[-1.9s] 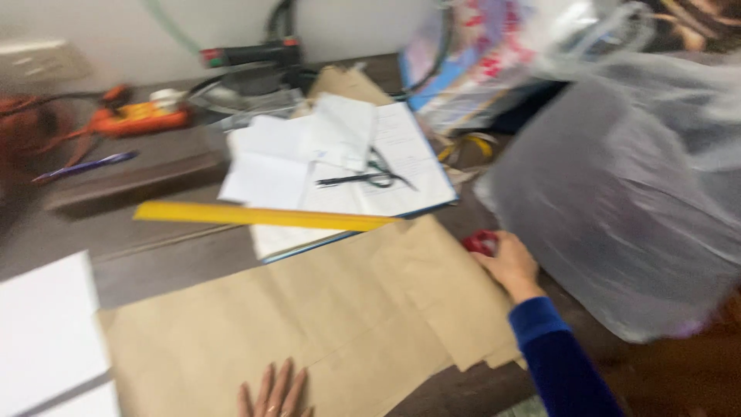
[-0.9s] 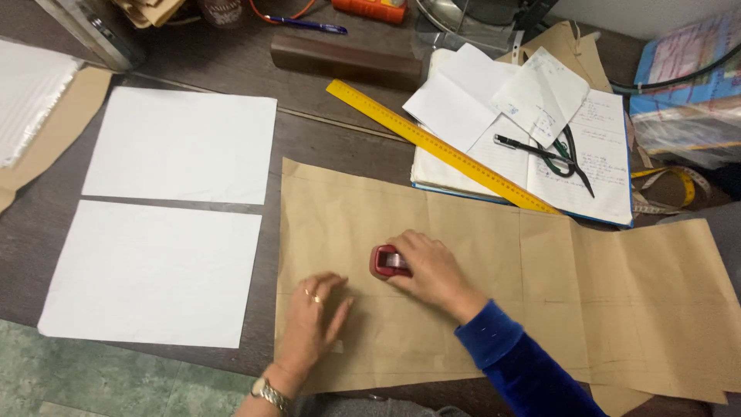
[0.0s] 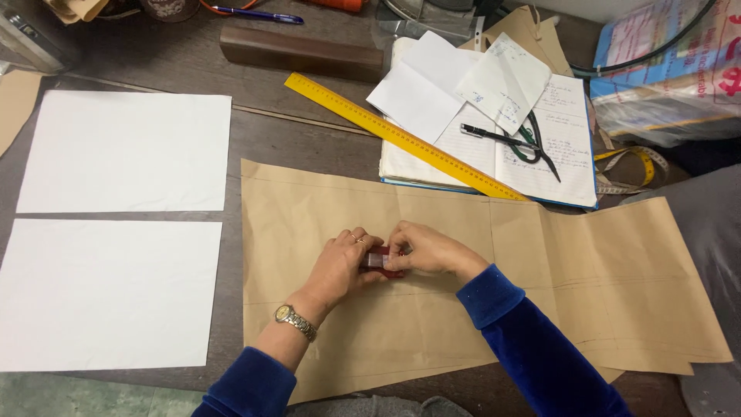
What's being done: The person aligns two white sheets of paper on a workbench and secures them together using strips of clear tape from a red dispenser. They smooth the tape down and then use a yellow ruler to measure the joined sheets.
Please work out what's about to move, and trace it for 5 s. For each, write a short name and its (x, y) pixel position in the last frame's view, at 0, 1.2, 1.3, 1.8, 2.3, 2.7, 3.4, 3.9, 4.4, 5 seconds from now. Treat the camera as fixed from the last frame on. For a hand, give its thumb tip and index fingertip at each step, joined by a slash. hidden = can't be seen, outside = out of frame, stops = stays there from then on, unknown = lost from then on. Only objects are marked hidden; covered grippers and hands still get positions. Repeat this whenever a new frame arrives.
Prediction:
red tape dispenser: (382, 259) (379, 261) (379, 261) (381, 262) (372, 263) (366, 263) stops
strip of clear tape: hidden hidden hidden (425, 264) (426, 260) (434, 253) (315, 260) (146, 266) (115, 291) (131, 233)
left hand: (378, 283)/(379, 246) (380, 284)/(380, 248) (380, 284)/(380, 248) (381, 283)/(380, 247) (412, 259)/(408, 251) (422, 243)/(416, 247) (292, 265)/(291, 261) (115, 276)/(122, 267) (86, 291)/(84, 290) (100, 239)/(110, 227)
right hand: (386, 272)/(396, 264) (390, 267)/(394, 258) (388, 266)/(393, 258) (444, 267)/(446, 262) (436, 267)/(436, 258) (433, 263)/(434, 253) (332, 262)/(334, 255) (163, 268)/(170, 251) (135, 290)/(145, 279) (148, 237)/(158, 226)

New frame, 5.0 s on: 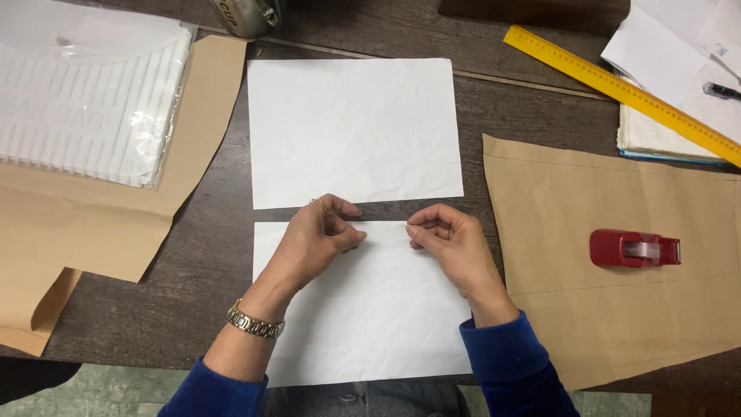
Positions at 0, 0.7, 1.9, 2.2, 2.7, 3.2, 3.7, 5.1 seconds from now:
strip of clear tape: (386, 229) (381, 220) (380, 219) (380, 220) (382, 220) (384, 218) (367, 220) (374, 208)
left hand: (362, 239)/(359, 224) (357, 228)/(349, 214) (358, 226)/(348, 212) (358, 227)/(348, 213) (360, 225)/(352, 215) (363, 248)/(378, 220) (269, 230)/(237, 204) (271, 228)/(264, 228)
right hand: (409, 234)/(411, 220) (401, 224)/(406, 209) (403, 222)/(415, 210) (403, 222)/(414, 211) (402, 224)/(413, 213) (412, 252)/(396, 224) (461, 240)/(484, 223) (464, 222)/(468, 221)

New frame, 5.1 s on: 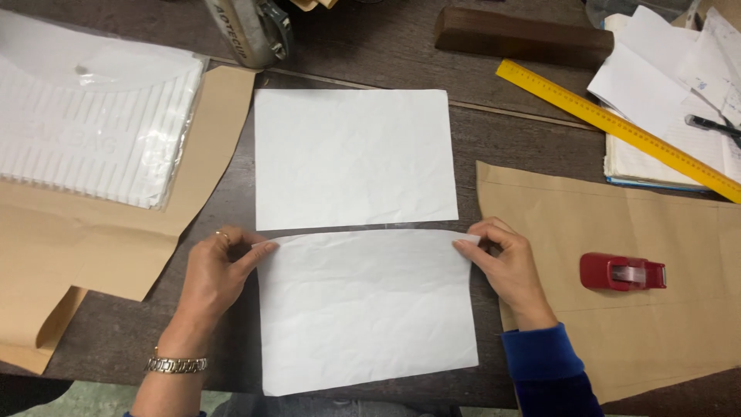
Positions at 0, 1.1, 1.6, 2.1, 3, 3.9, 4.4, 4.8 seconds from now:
left hand: (274, 246)/(267, 246) (267, 245)/(260, 247) (269, 241)/(260, 244) (265, 240)/(260, 242) (261, 242)/(250, 229) (261, 252)/(271, 240) (267, 272)/(275, 242) (268, 272)/(275, 241)
right hand: (459, 243)/(462, 242) (456, 235)/(457, 236) (454, 233)/(456, 235) (455, 233)/(456, 234) (455, 234)/(453, 231) (453, 234)/(451, 231) (455, 236)/(453, 237) (454, 237)/(452, 238)

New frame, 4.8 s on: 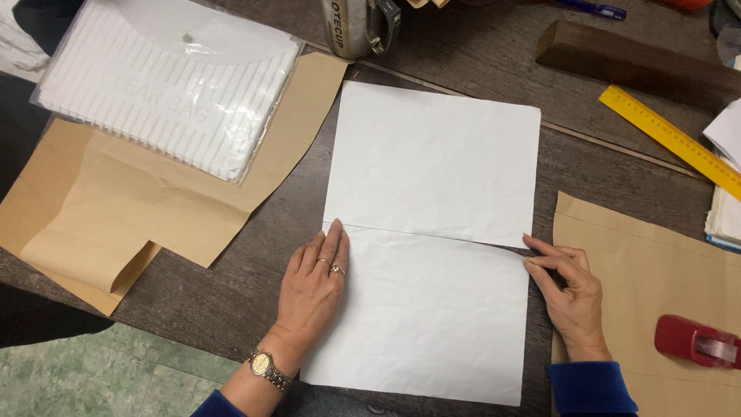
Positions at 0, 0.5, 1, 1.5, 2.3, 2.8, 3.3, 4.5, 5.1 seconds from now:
left hand: (332, 263)/(344, 234) (329, 262)/(342, 234) (331, 262)/(343, 234) (329, 263)/(342, 234) (328, 263)/(341, 234) (331, 263)/(342, 234) (330, 262)/(343, 233) (329, 270)/(344, 237) (396, 280)/(397, 232)

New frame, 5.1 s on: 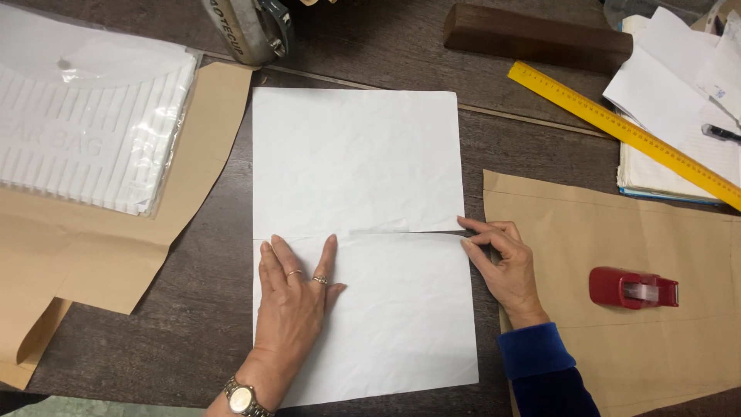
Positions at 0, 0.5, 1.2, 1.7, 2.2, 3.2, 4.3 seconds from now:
left hand: (343, 285)/(333, 237) (350, 287)/(342, 236) (352, 287)/(347, 238) stops

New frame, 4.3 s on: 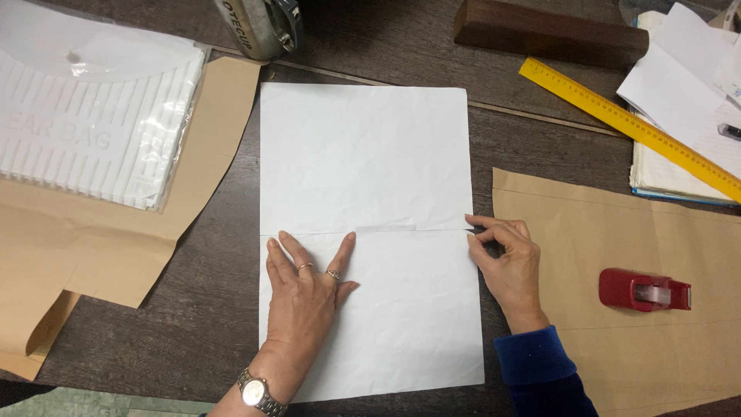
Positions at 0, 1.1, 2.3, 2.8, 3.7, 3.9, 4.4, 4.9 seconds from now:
right hand: (471, 239)/(475, 252) (472, 239)/(475, 251) (472, 240)/(475, 252) (473, 240)/(475, 241) (478, 239)/(474, 236) (477, 242)/(467, 235) stops

